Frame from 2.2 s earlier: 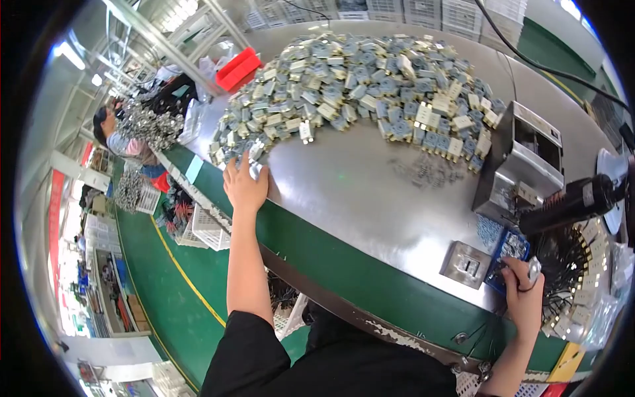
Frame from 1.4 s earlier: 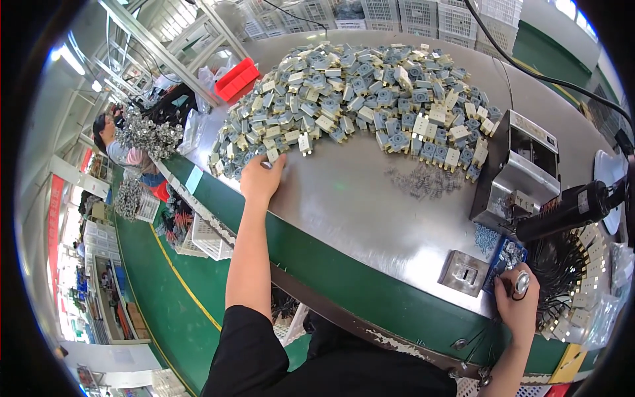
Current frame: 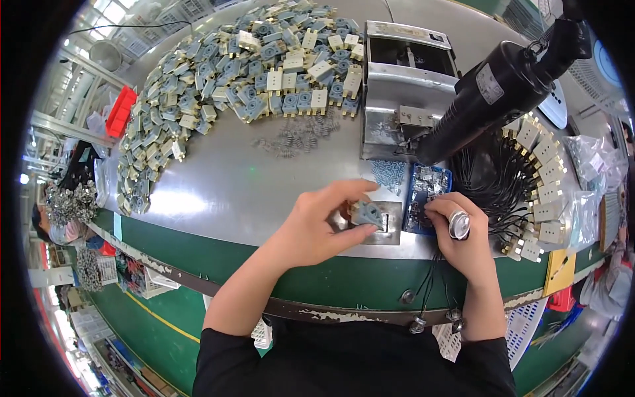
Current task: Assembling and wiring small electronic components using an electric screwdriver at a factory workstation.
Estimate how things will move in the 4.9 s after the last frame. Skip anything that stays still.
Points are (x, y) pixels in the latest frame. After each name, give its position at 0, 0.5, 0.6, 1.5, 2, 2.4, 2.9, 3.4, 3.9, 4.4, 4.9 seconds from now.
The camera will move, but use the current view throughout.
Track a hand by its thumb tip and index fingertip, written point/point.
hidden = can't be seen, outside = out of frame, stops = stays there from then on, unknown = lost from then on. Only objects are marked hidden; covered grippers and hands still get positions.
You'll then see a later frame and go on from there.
gray and cream switch housing: (366, 213) (377, 226) stops
round metal cap with black wire: (459, 224) (469, 231) (472, 231) (439, 241) (437, 234) (432, 208) (390, 215) (381, 223) (380, 225) (383, 224) (378, 222)
left hand: (366, 230)/(364, 196) (378, 237)/(373, 228) (372, 235)/(371, 227) (387, 188)/(384, 182) (345, 196)/(355, 179) (376, 233)/(378, 222) (375, 239)/(375, 213) (382, 230)/(379, 211) (379, 239)/(383, 217) stops
right hand: (434, 212)/(432, 207) (435, 216)/(433, 206) (436, 217)/(431, 208) (433, 239)/(425, 223) (454, 249)/(436, 247) (445, 228)/(437, 216) (418, 226)/(413, 214) (407, 224)/(401, 216) (407, 227)/(399, 219) (410, 220)/(399, 213) (409, 211)/(399, 202)

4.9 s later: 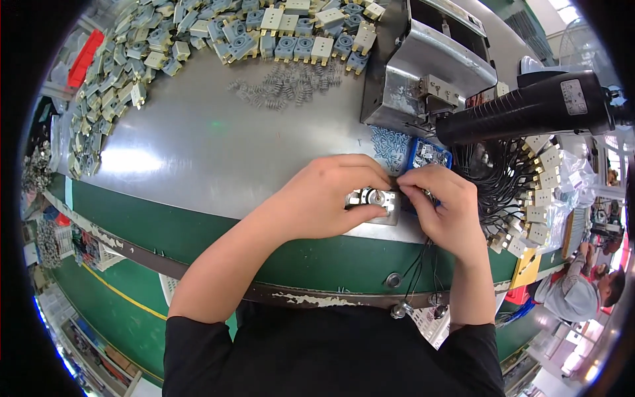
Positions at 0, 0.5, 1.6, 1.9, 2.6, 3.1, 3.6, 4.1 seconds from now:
black electric screwdriver: (526, 107) (526, 107) (537, 118) (566, 105) (551, 81) (545, 134) (526, 184) (516, 206)
right hand: (411, 190)/(404, 178) (404, 201)/(398, 189) (574, 150)/(529, 67) (611, 169)/(540, 47) (595, 114)/(533, 38) (605, 193)/(520, 52) (572, 261)/(508, 88) (546, 294)/(498, 145)

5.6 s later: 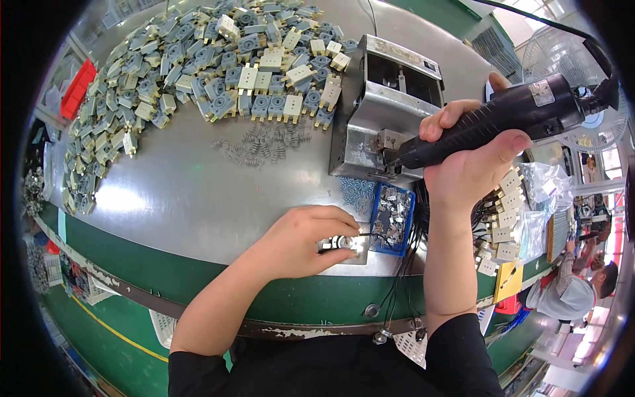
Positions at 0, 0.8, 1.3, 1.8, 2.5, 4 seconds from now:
gray and cream switch housing: (338, 244) (345, 240) (343, 241) (338, 240) (343, 255) (493, 257)
round metal cap with black wire: (343, 242) (345, 240) (344, 240) (339, 239) (348, 255) hidden
black electric screwdriver: (493, 121) (451, 199) (441, 230) (433, 226) (461, 139) (461, 139)
left hand: (347, 256)/(353, 236) (354, 255)/(351, 235) (351, 255)/(351, 236) (350, 255)/(350, 236) (348, 268)/(351, 254) (361, 293)/(363, 281)
right hand: (543, 150)/(480, 73) (500, 264)/(413, 116) (455, 317)/(388, 169) (413, 307)/(381, 151) (424, 236)/(453, 189) (493, 242)/(509, 237)

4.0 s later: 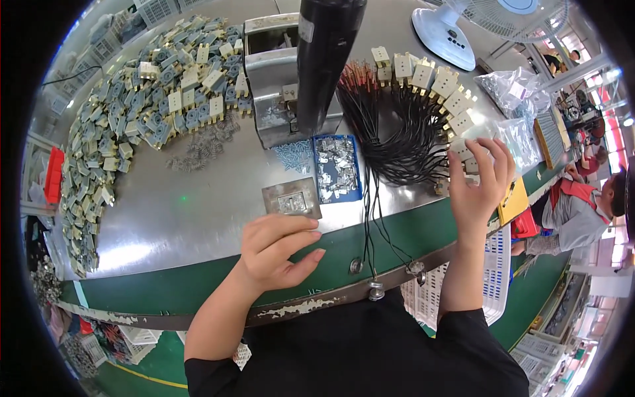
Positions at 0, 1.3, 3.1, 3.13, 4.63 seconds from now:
gray and cream switch housing: (464, 171) (460, 184) stops
round metal cap with black wire: (416, 268) (376, 293) (320, 236) (321, 236) (306, 210)
round metal cap with black wire: (421, 278) (463, 260) (422, 279) stops
left hand: (321, 248)/(315, 235) (397, 295)/(398, 268) (311, 234)/(325, 212) (311, 234)/(325, 212) (304, 210)/(303, 196)
right hand: (458, 155)/(471, 141) (400, 215)/(406, 218) (332, 224)/(334, 210) (333, 225)/(335, 211) (331, 220)/(307, 192)

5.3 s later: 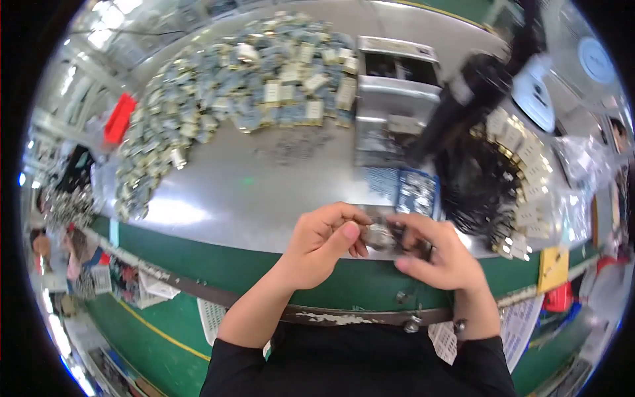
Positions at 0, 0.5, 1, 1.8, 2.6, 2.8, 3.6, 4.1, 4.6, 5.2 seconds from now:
gray and cream switch housing: (178, 158) (184, 154) (231, 175) (332, 196) (378, 230) stops
round metal cap with black wire: (378, 236) (472, 221) (449, 223) (459, 235) (467, 238) (467, 240) (455, 242) (442, 249) (435, 217) (442, 218)
left hand: (354, 222)/(368, 221) (199, 171)/(182, 156) (221, 169)/(230, 164) (330, 189)/(338, 165) (377, 239)/(381, 215) (375, 240)/(381, 218) (317, 164)/(312, 149) (336, 192)/(347, 186) (372, 203)/(369, 202) (360, 177)/(350, 179)
right hand: (405, 255)/(396, 221) (427, 232)/(423, 215) (432, 221)/(433, 216) (436, 216)/(425, 209) (436, 217)/(427, 210) (436, 218)/(427, 212) (433, 232)/(419, 227) (428, 248)/(416, 242) (409, 234)/(406, 223) (414, 232)/(411, 222)

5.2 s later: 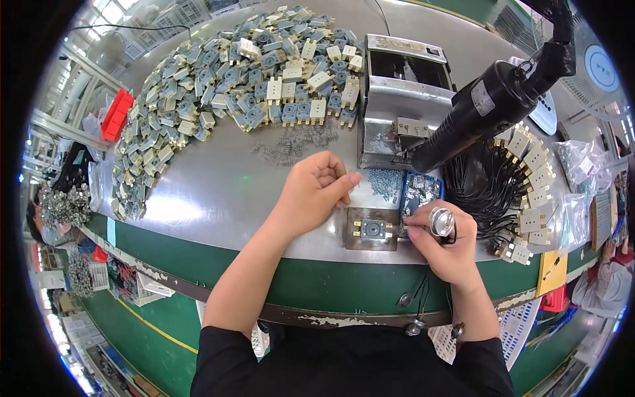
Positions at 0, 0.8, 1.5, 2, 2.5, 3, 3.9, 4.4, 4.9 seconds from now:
round metal cap with black wire: (442, 221) (413, 196) (414, 193) (421, 209) (382, 219) (375, 226) stops
left hand: (356, 179)/(346, 181) (385, 219)/(379, 212) (333, 195)/(345, 186) (376, 240)/(376, 226) (377, 242)/(374, 210) (377, 241)/(378, 214) (375, 245)/(380, 224) stops
right hand: (413, 235)/(410, 225) (387, 228)/(388, 208) (420, 227)/(403, 216) (436, 224)/(427, 216) (410, 228)/(403, 216) (405, 230)/(396, 220) (405, 234)/(396, 223) (410, 222)/(398, 215) (397, 223)/(395, 202)

